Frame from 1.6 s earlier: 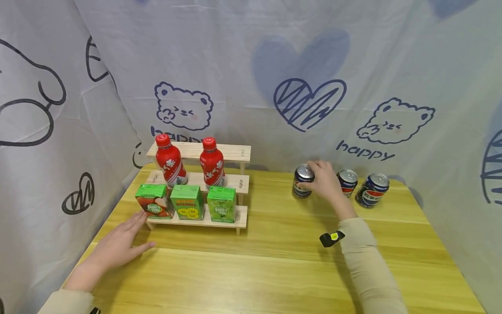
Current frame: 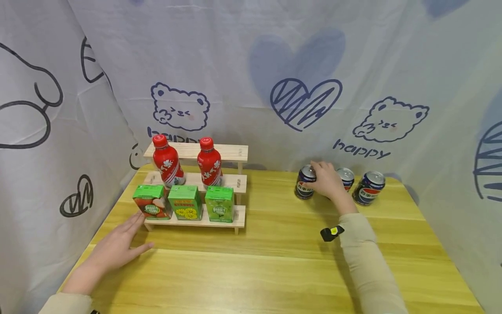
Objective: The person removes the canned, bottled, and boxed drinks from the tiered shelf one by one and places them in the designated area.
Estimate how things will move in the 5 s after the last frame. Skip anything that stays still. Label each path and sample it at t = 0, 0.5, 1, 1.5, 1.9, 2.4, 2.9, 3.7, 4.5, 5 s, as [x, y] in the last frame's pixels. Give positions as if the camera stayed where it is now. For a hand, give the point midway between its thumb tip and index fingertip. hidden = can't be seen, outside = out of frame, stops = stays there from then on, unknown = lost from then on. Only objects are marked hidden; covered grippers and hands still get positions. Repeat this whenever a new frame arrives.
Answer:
red drink bottle: [209, 164] [209, 164] [209, 164] [209, 164] [209, 164] [209, 164] [209, 164] [209, 164] [228, 165] [249, 172]
right hand: [302, 172] [299, 163] [285, 157] [258, 158] [238, 159] [217, 158] [207, 158] [207, 159] [224, 160] [245, 167]

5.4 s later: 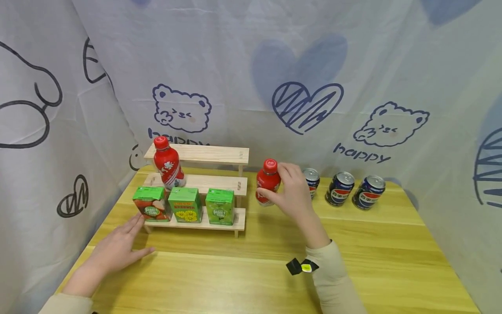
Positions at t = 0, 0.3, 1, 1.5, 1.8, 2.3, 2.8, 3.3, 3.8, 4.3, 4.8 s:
red drink bottle: [267, 182] [279, 189] [316, 199] [334, 203] [341, 205] [355, 207] [363, 212] stops
right hand: [263, 178] [274, 184] [310, 194] [328, 198] [335, 198] [348, 201] [357, 204] [358, 205] [362, 204] [363, 195] [344, 183]

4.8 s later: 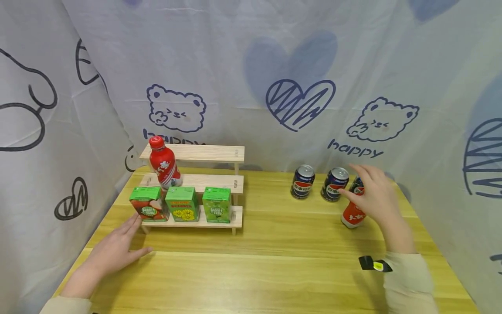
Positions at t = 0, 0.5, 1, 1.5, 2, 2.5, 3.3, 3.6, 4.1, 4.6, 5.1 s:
right hand: [339, 178] [303, 164] [264, 160] [225, 161] [196, 158] [177, 156] [167, 159] [165, 159] [165, 158] [166, 160] [173, 158]

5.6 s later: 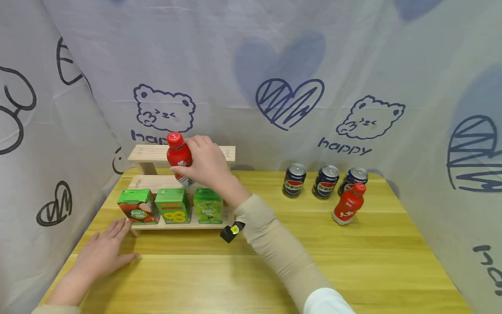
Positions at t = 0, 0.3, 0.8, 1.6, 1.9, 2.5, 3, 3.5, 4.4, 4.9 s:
red drink bottle: [180, 159] [194, 156] [221, 158] [257, 175] [270, 181] [292, 191] [303, 198] [310, 203] [314, 202] [315, 201]
right hand: [181, 157] [194, 154] [219, 156] [253, 171] [266, 177] [286, 187] [298, 193] [305, 196] [311, 196] [315, 195]

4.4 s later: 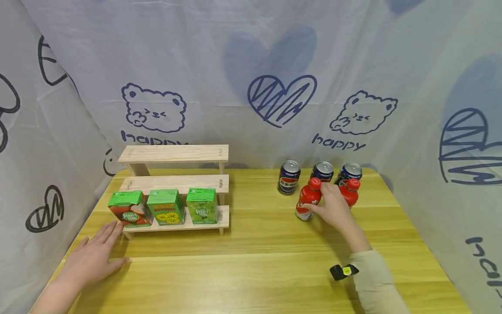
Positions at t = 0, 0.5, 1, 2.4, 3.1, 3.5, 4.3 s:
right hand: [306, 193] [309, 192] [309, 184] [240, 177] [216, 188] [208, 192] [200, 197]

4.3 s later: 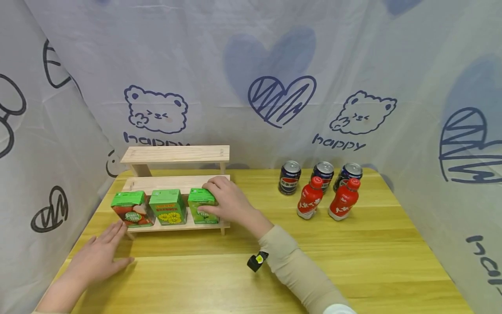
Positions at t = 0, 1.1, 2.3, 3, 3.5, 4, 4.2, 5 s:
green grape juice box: [203, 206] [217, 205] [286, 210] [318, 219] [337, 221] [356, 221] [363, 223] [370, 229]
right hand: [202, 197] [215, 198] [280, 204] [311, 213] [328, 214] [351, 215] [358, 216] [367, 222]

